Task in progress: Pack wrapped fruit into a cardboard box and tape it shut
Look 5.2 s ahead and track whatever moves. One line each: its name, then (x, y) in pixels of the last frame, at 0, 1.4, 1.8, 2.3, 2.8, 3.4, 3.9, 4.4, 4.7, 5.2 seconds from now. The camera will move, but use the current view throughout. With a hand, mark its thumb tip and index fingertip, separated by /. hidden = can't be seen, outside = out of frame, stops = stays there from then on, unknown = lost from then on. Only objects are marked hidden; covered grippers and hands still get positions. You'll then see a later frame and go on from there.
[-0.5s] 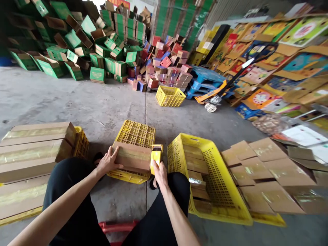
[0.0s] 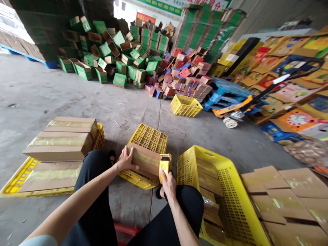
brown cardboard box: (145, 161) (138, 155) stops
yellow tape dispenser: (165, 168) (152, 167) (152, 169) (152, 167) (152, 167) (152, 168) (155, 168) (150, 166) (150, 168) (155, 168)
left hand: (137, 169)/(132, 148) (138, 148)/(142, 159) (140, 154)/(141, 157) (141, 154)/(141, 158) (143, 153)/(142, 158) (143, 152)/(144, 158) (137, 142)/(142, 149) (135, 142)/(141, 151) (138, 146)/(141, 153) (138, 145)/(142, 153)
right hand: (162, 170)/(163, 175) (158, 165)/(154, 177) (156, 166)/(156, 179) (155, 165)/(153, 176) (155, 165)/(154, 176) (156, 165)/(154, 177) (160, 163)/(160, 180) (151, 164)/(153, 172) (150, 167)/(154, 173) (158, 165)/(159, 177)

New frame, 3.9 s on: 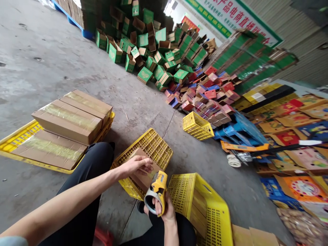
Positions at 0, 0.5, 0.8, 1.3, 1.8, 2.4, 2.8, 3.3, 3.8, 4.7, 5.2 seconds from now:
yellow tape dispenser: (157, 192) (152, 186) (152, 188) (158, 193) (149, 165) (146, 162) (149, 167) (147, 163) stops
left hand: (152, 158)/(152, 164) (147, 155)/(147, 163) (148, 160)/(147, 165) (150, 159)/(148, 167) (142, 150)/(137, 143) (138, 150)/(135, 143) (135, 147)/(132, 141) (131, 147)/(128, 140) (131, 152)/(129, 145) (129, 156)/(129, 143) (137, 150)/(138, 149)
right hand: (166, 190)/(159, 208) (155, 185)/(154, 194) (153, 188)/(153, 194) (164, 193)/(159, 205) (153, 160)/(151, 169) (147, 157)/(149, 166) (151, 164)/(153, 171) (146, 162)/(149, 168) stops

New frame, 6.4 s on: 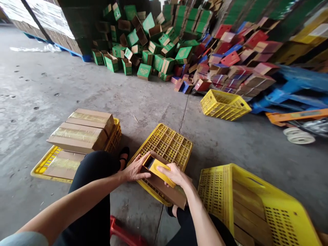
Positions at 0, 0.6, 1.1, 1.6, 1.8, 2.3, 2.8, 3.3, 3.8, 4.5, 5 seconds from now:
brown cardboard box: (162, 180) (165, 183) (168, 185) (169, 186) (168, 187) (173, 190) (170, 188) (168, 184) (169, 184) (170, 188) (169, 184)
yellow tape dispenser: (158, 170) (162, 173) (165, 174) (168, 177) (169, 178) (175, 184) (172, 182) (168, 179) (172, 184) (173, 187) (179, 196)
left hand: (150, 175)/(149, 151) (151, 180)/(152, 155) (154, 179)/(155, 157) (154, 180)/(156, 159) (155, 181)/(157, 160) (154, 187)/(160, 168) (152, 186)/(160, 169) (152, 186)/(161, 163) (151, 187)/(162, 164) (153, 187)/(164, 167) (152, 189)/(165, 168)
right hand: (156, 167)/(162, 173) (159, 170)/(165, 177) (162, 170)/(166, 179) (163, 172)/(170, 183) (167, 173)/(173, 186) (171, 183)/(179, 191) (167, 177)/(174, 188) (165, 174)/(169, 186) (169, 178)/(173, 191) (170, 184)/(175, 197) (179, 190)/(182, 202)

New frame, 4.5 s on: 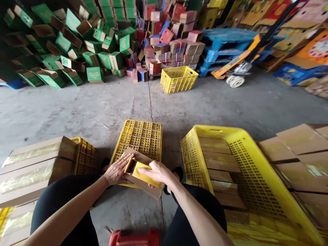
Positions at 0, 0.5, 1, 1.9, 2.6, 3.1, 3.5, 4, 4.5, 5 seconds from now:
yellow tape dispenser: (142, 172) (150, 176) (151, 179) (160, 181) (154, 181) (158, 181) (161, 185) (170, 191) stops
left hand: (132, 181)/(133, 158) (131, 183)/(134, 158) (132, 184)/(135, 158) (135, 186)/(139, 160) (135, 188)/(139, 164) (138, 193)/(140, 168) (142, 195)/(144, 166) (142, 195)/(144, 165) (143, 197)/(149, 173) (126, 160)/(125, 158)
right hand: (139, 170)/(146, 179) (147, 171)/(154, 179) (148, 173)/(154, 182) (157, 176)/(164, 183) (152, 176)/(155, 182) (154, 177)/(157, 184) (157, 180)/(165, 188) (165, 186)/(172, 194) (164, 187)/(169, 195) (164, 187)/(168, 187)

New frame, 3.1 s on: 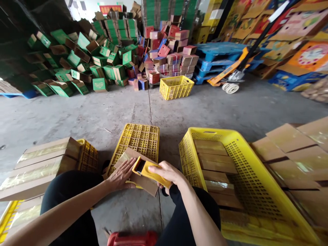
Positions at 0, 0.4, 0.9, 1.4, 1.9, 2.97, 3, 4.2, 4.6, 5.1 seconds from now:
brown cardboard box: (139, 171) (138, 170) (139, 171) (139, 171) (141, 171) (123, 173) stops
yellow tape dispenser: (151, 172) (154, 175) (162, 181) (161, 181) (161, 184) (146, 181) (146, 181) (156, 186) (164, 188) (164, 188)
left hand: (135, 186)/(136, 163) (138, 189)/(140, 162) (138, 187)/(140, 161) (138, 191)/(145, 169) (125, 157)/(124, 157) (131, 181)/(131, 166) (132, 181)/(131, 166) (138, 198)/(140, 174) (139, 197)/(140, 173) (143, 202)/(147, 178)
right hand: (147, 168)/(151, 175) (150, 171)/(157, 179) (157, 176)/(164, 184) (156, 177)/(162, 186) (157, 178)/(162, 180) (141, 178)/(146, 180) (141, 178)/(146, 181) (150, 184)/(156, 186) (158, 186)/(161, 187) (159, 186)/(162, 189)

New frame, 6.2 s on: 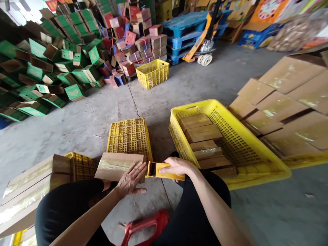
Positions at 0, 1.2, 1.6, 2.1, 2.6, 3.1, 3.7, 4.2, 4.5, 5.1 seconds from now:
brown cardboard box: (119, 168) (120, 168) (122, 167) (124, 167) (130, 162) (94, 171) (105, 164) (101, 165) (102, 159) (105, 157)
yellow tape dispenser: (165, 171) (162, 170) (157, 170) (157, 168) (135, 158) (117, 154) (123, 156) (122, 156) (123, 156) (136, 159)
left hand: (145, 192)/(146, 168) (131, 174)/(132, 159) (103, 161)/(107, 165) (103, 161)/(109, 167) (108, 159)/(114, 164) (91, 158)/(98, 144) (107, 154)/(114, 145) (107, 159)/(112, 143) (109, 176)/(110, 143) (109, 176)/(111, 146)
right hand: (160, 172)/(165, 173) (156, 171)/(163, 174) (151, 171)/(157, 175) (149, 168)/(155, 171) (127, 159)/(136, 161) (109, 151)/(117, 154) (112, 153)/(128, 150) (115, 152)/(131, 154) (118, 152)/(131, 154) (131, 154)/(144, 157)

